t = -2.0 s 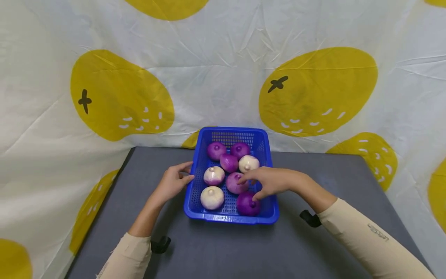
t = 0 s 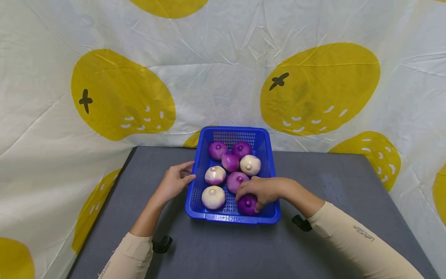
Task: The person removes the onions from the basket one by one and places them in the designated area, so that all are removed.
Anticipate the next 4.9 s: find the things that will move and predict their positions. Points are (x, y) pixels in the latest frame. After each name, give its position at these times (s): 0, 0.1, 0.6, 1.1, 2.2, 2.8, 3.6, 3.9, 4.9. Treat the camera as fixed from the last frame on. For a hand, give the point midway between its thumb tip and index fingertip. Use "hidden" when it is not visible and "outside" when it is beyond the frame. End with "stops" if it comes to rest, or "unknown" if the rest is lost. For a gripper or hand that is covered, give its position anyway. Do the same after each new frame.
dark purple onion: (249, 204) (249, 203) (249, 200) (257, 183) (290, 151) (288, 154) (282, 158) stops
right hand: (251, 208) (251, 207) (250, 202) (258, 184) (293, 149) (292, 151) (287, 156) stops

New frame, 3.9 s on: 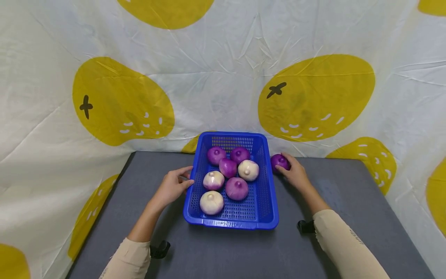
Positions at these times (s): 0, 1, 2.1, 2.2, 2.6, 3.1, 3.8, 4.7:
right hand: (284, 160) (285, 159) (280, 149) (277, 149) (257, 150) (230, 165) (213, 192) (212, 202)

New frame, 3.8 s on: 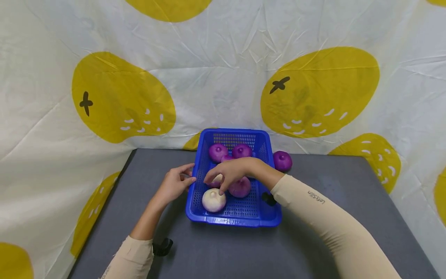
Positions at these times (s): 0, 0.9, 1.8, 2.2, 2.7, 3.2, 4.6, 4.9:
white onion with purple base: (214, 201) (214, 201) (213, 204) (216, 203) (224, 197) (237, 187) (296, 151) (304, 153)
right hand: (216, 190) (214, 200) (214, 205) (217, 205) (224, 198) (236, 191) (301, 150) (310, 152)

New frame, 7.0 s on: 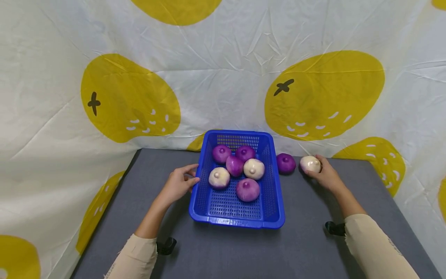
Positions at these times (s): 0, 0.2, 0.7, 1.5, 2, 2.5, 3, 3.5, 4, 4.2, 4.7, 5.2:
right hand: (318, 164) (318, 164) (321, 153) (285, 152) (261, 167) (252, 180) (250, 184) (248, 188) (246, 190) (243, 193) (241, 194) (245, 189)

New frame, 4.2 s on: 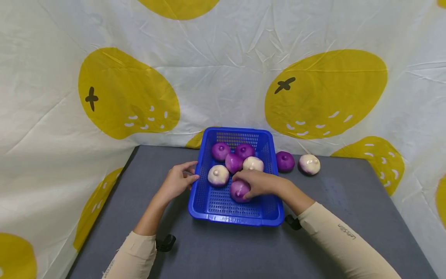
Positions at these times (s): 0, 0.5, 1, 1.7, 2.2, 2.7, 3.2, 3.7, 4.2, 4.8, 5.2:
large light purple onion: (241, 191) (239, 192) (245, 186) (271, 172) (303, 161) (324, 157) (337, 160) (338, 164) (335, 167) stops
right hand: (242, 191) (240, 193) (245, 187) (275, 172) (308, 160) (333, 153) (347, 155) (351, 161) stops

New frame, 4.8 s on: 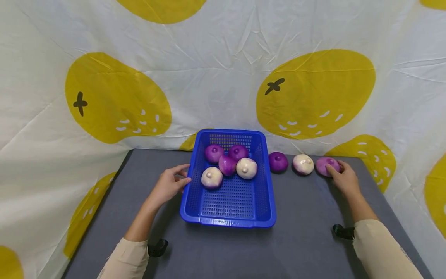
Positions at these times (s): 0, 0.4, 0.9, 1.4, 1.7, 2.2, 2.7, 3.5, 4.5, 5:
right hand: (341, 163) (341, 162) (342, 163) (343, 163) (342, 164) (342, 164) (346, 155) (286, 142) (245, 166) (248, 169)

